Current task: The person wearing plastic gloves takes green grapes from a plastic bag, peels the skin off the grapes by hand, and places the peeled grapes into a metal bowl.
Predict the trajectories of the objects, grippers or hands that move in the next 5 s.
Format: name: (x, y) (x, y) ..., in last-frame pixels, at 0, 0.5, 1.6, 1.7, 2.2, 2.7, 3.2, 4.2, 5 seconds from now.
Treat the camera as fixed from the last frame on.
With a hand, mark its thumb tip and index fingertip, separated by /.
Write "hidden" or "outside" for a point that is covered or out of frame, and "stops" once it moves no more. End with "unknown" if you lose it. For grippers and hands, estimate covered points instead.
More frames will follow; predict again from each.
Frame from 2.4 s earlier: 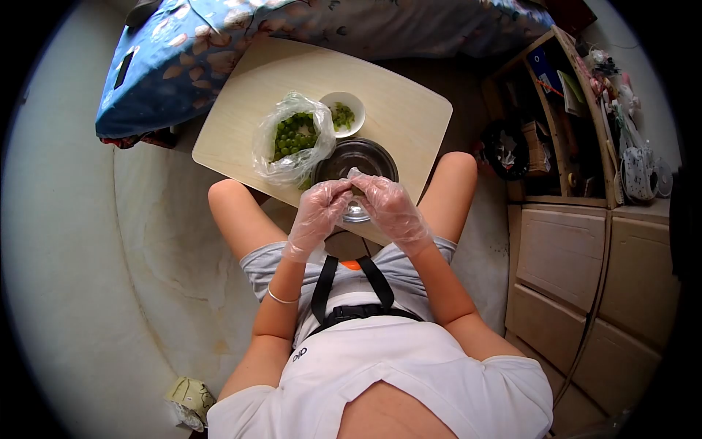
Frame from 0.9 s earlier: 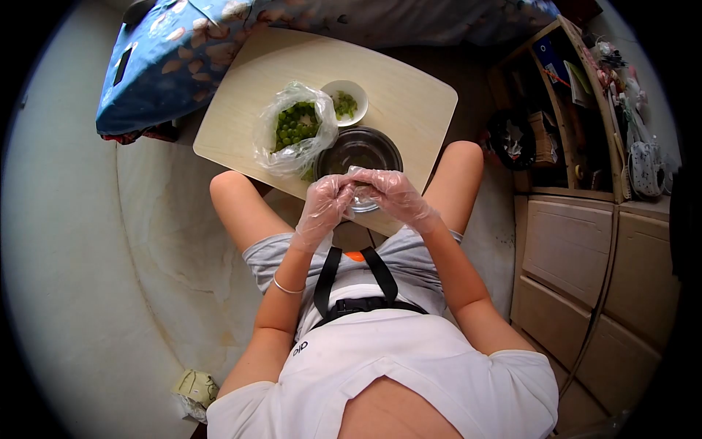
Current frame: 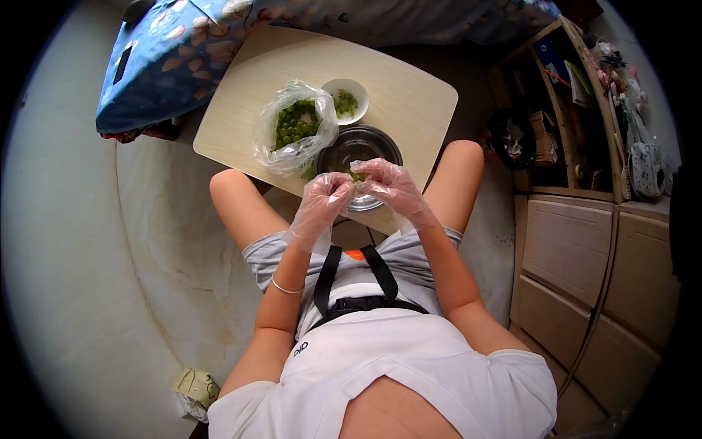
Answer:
green grape: (356, 176) (362, 179) (375, 171) (374, 168) (358, 173) (358, 176) (360, 176) (364, 187) (362, 176)
left hand: (351, 187)/(352, 189) (346, 185)/(351, 188) (351, 106)/(345, 105) (352, 138)/(347, 133) (350, 177)/(351, 171) (348, 180)/(348, 177) (349, 180)/(350, 180) (350, 182)/(354, 186) (331, 145)/(338, 148)
right hand: (364, 186)/(356, 171) (375, 173)/(359, 168) (384, 174)/(375, 160) (380, 175)/(375, 160) (360, 182)/(360, 167) (365, 180)/(357, 170) (359, 182)/(355, 170) (377, 177)/(367, 178) (372, 173)/(366, 168)

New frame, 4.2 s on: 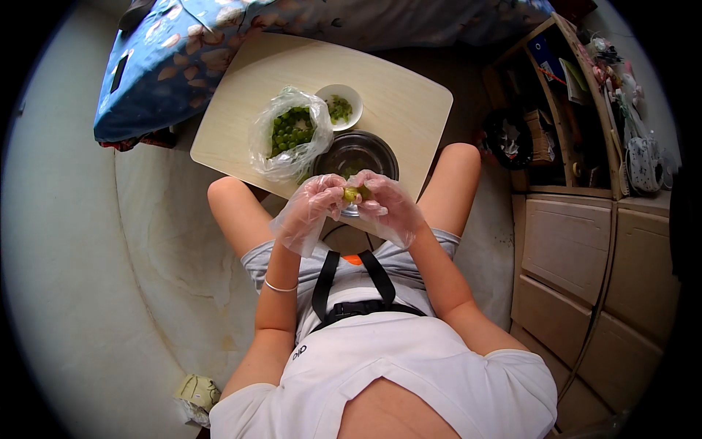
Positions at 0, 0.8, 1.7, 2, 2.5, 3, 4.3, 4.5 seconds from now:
green grape: (358, 193) (356, 182) (362, 177) (360, 178) (361, 182) (360, 180) (371, 182) (373, 185)
left hand: (344, 189)/(348, 193) (324, 152)/(332, 154) (351, 171)/(350, 170) (350, 179)/(351, 178) (351, 184)/(354, 179) (349, 182)/(350, 179) (339, 95)/(334, 91) (335, 90)/(333, 87)

